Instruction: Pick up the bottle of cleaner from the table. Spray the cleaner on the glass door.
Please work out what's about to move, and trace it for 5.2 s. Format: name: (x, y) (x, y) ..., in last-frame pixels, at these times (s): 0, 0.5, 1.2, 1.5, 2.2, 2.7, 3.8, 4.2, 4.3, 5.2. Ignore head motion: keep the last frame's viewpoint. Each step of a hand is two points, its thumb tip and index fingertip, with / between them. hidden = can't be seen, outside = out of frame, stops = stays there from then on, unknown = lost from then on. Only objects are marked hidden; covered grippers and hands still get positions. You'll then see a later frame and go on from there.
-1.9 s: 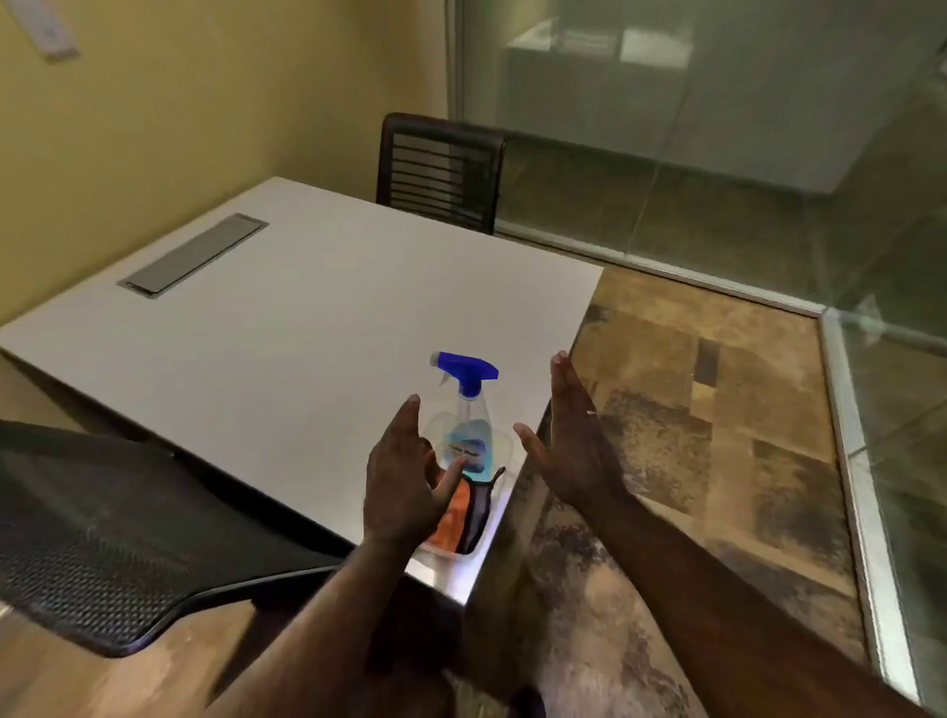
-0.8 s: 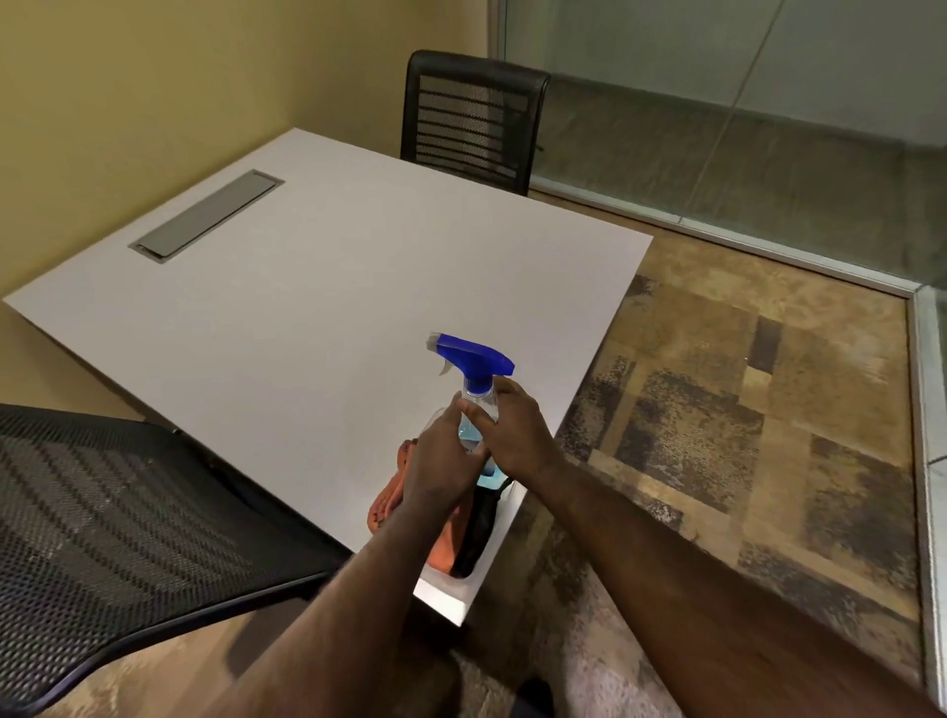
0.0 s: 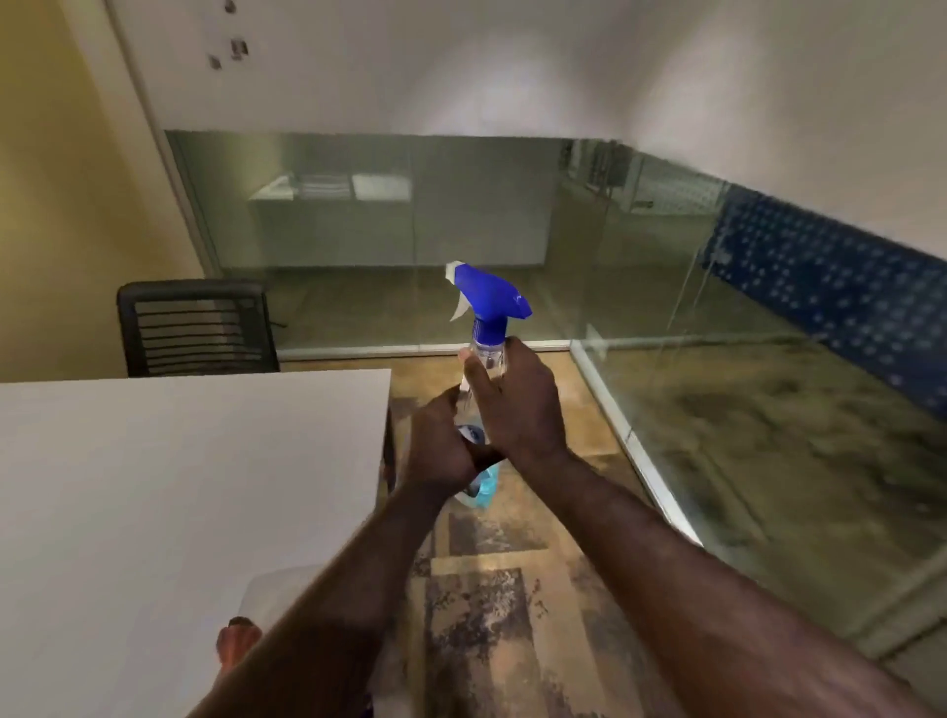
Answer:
spray bottle with blue nozzle: (482, 392) outside outside outside hidden hidden hidden hidden hidden outside
left hand: (523, 441)/(490, 394) outside/(944, 465) outside outside unknown
right hand: (479, 347)/(496, 362) outside outside unknown

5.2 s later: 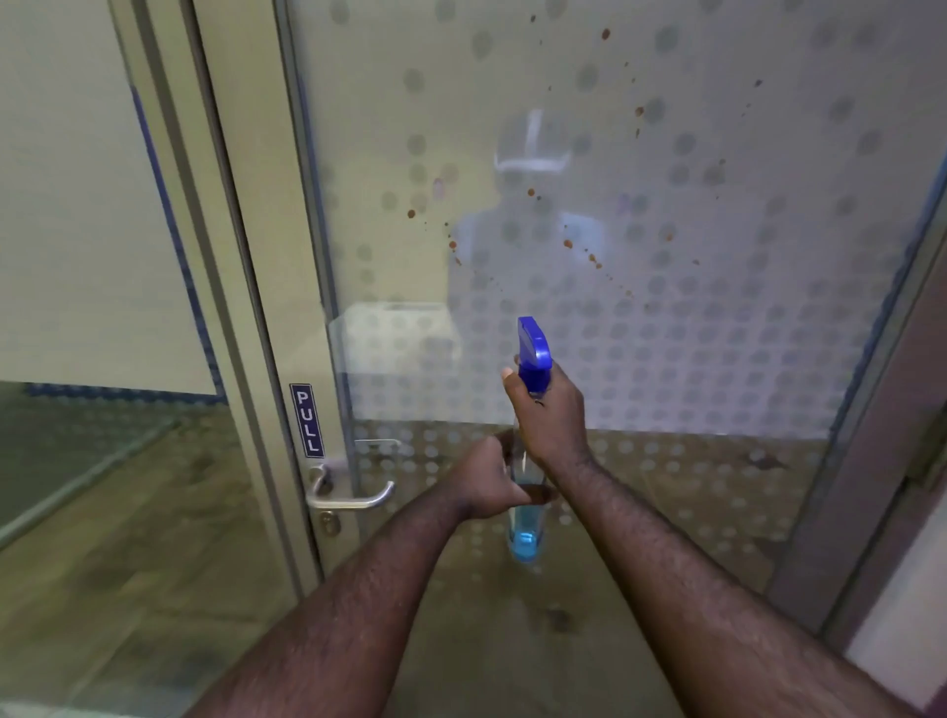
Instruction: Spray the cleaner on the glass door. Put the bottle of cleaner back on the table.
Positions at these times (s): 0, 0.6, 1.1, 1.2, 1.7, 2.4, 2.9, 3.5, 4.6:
spray bottle with blue nozzle: (528, 447) (429, 419) (371, 472) (340, 504) (148, 716) hidden hidden hidden hidden
left hand: (545, 496)/(533, 457) (458, 464)/(447, 425) (407, 517)/(397, 477) (375, 557)/(365, 514) outside/(180, 712) unknown
right hand: (505, 370)/(509, 369) (398, 336)/(407, 352) (339, 406)/(352, 408) (299, 461)/(321, 450) (97, 712)/(141, 681) unknown

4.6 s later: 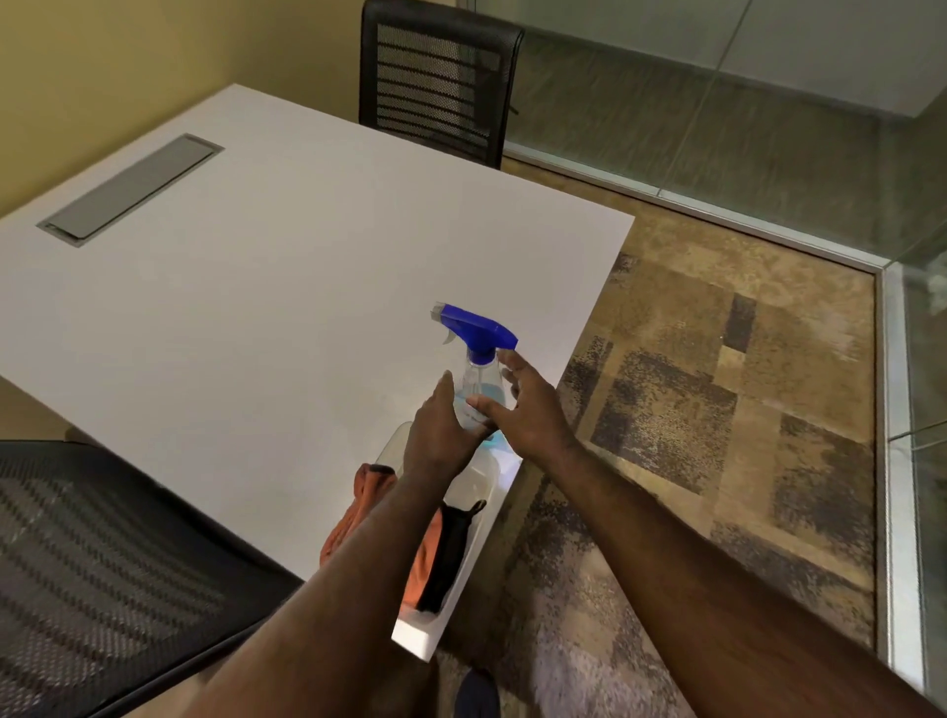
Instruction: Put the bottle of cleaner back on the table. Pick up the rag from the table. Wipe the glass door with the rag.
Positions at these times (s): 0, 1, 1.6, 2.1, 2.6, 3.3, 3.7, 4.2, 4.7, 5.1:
orange rag with black trim: (407, 540) (404, 555) (403, 569) (406, 531) outside hidden hidden hidden hidden hidden
left hand: (501, 415)/(466, 383) (401, 487)/(393, 482) (409, 492)/(394, 488) (385, 525)/(355, 495) outside/(836, 687) unknown
right hand: (471, 398)/(503, 354) (429, 525)/(440, 537) (418, 506)/(430, 518) (415, 523)/(441, 501) outside unknown

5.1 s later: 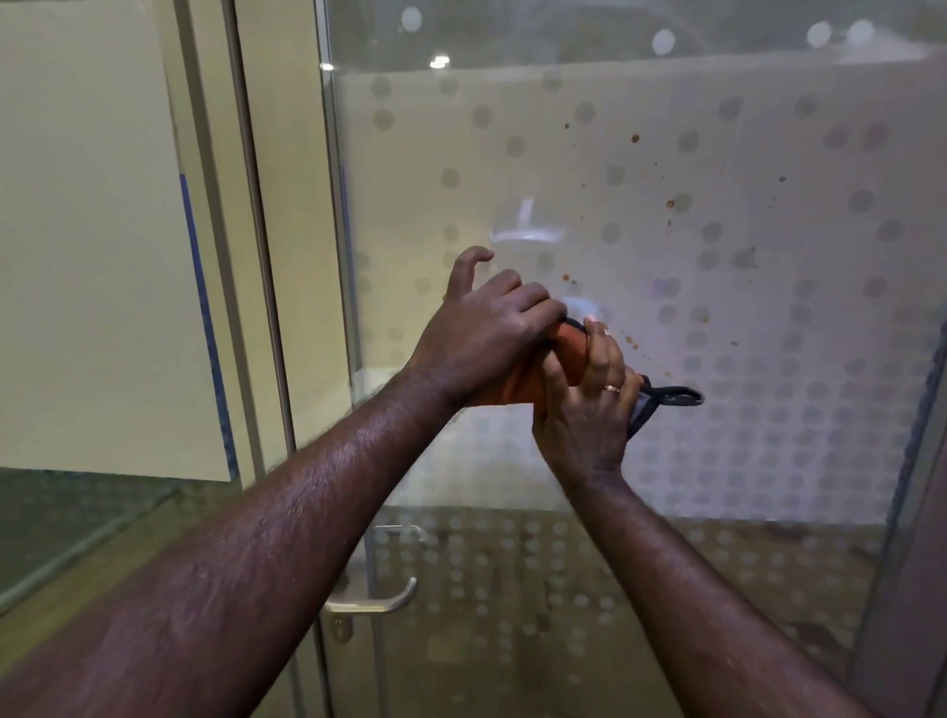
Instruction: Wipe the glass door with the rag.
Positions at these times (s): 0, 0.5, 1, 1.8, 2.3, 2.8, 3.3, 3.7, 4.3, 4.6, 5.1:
orange rag with black trim: (550, 367) (497, 367) (455, 366) (511, 370) (536, 307) (574, 275) (541, 223) (386, 267) (396, 259) (584, 112) (505, 163)
left hand: (539, 320)/(547, 309) (404, 331)/(376, 276) (391, 357)/(371, 311) (403, 360)/(381, 315) (402, 360)/(371, 313) (400, 360)/(368, 311) (397, 357)/(364, 308) (390, 357)/(347, 309) (396, 361)/(356, 307) (404, 354)/(366, 300) (454, 333)/(424, 271)
right hand: (549, 383)/(549, 336) (485, 405)/(519, 352) (461, 392)/(445, 346) (504, 402)/(512, 350) (504, 348)/(525, 285) (545, 311)/(579, 251) (529, 266)/(548, 206) (405, 284)/(389, 230) (417, 270)/(404, 220) (585, 118)/(608, 55) (532, 179)/(528, 120)

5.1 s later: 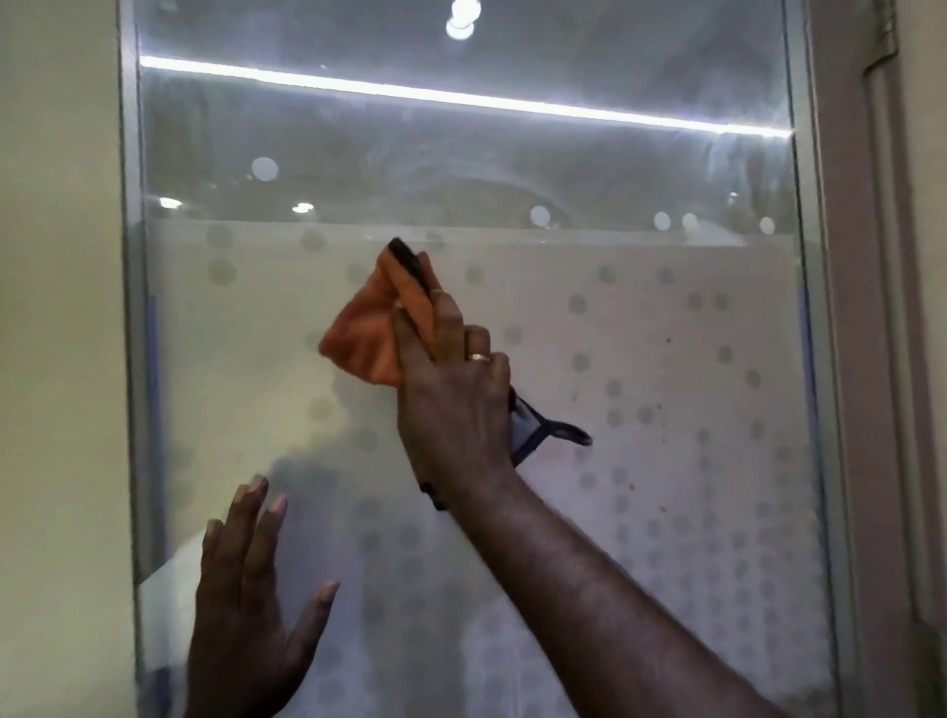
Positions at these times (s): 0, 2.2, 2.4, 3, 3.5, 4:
orange rag with black trim: (394, 329) (615, 636) (665, 566) outside outside (373, 626)
left hand: (333, 568)/(282, 479) (382, 597)/(340, 525) (352, 615)/(310, 541) (304, 651)/(267, 576) (305, 659)/(267, 578) (255, 687)/(211, 581)
right hand: (428, 345)/(419, 282) (607, 678)/(621, 595) (660, 610)/(679, 539) outside outside (379, 676)/(387, 587)

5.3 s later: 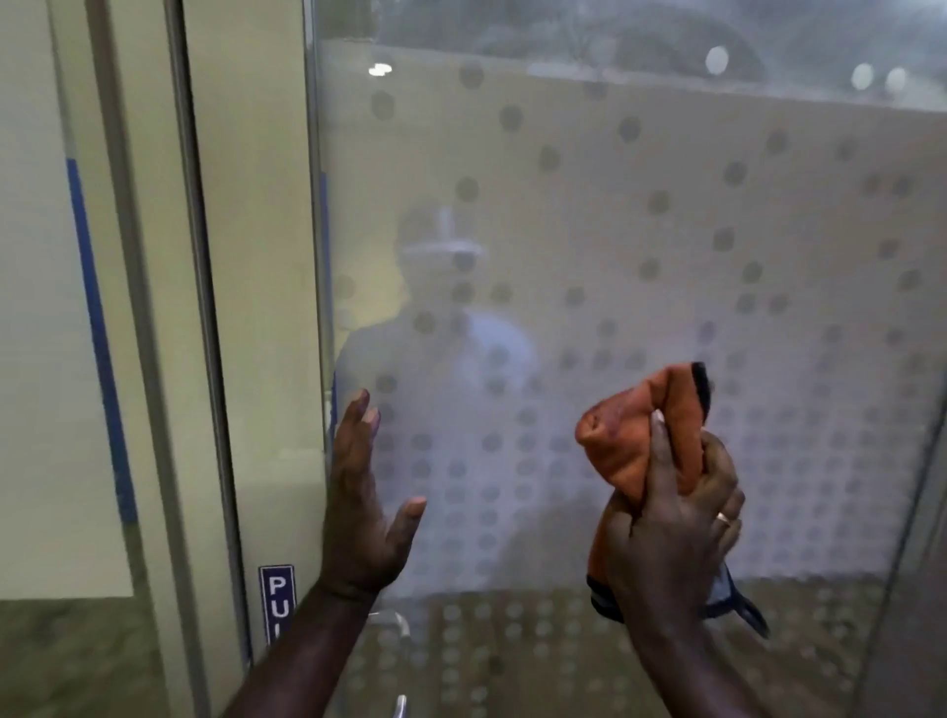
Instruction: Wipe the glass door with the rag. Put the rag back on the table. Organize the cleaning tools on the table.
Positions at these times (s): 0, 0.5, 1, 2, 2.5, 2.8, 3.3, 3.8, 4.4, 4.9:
orange rag with black trim: (648, 444) outside outside hidden hidden hidden hidden hidden hidden hidden
left hand: (419, 476)/(371, 396) outside/(357, 699) unknown
right hand: (625, 504)/(659, 416) outside unknown

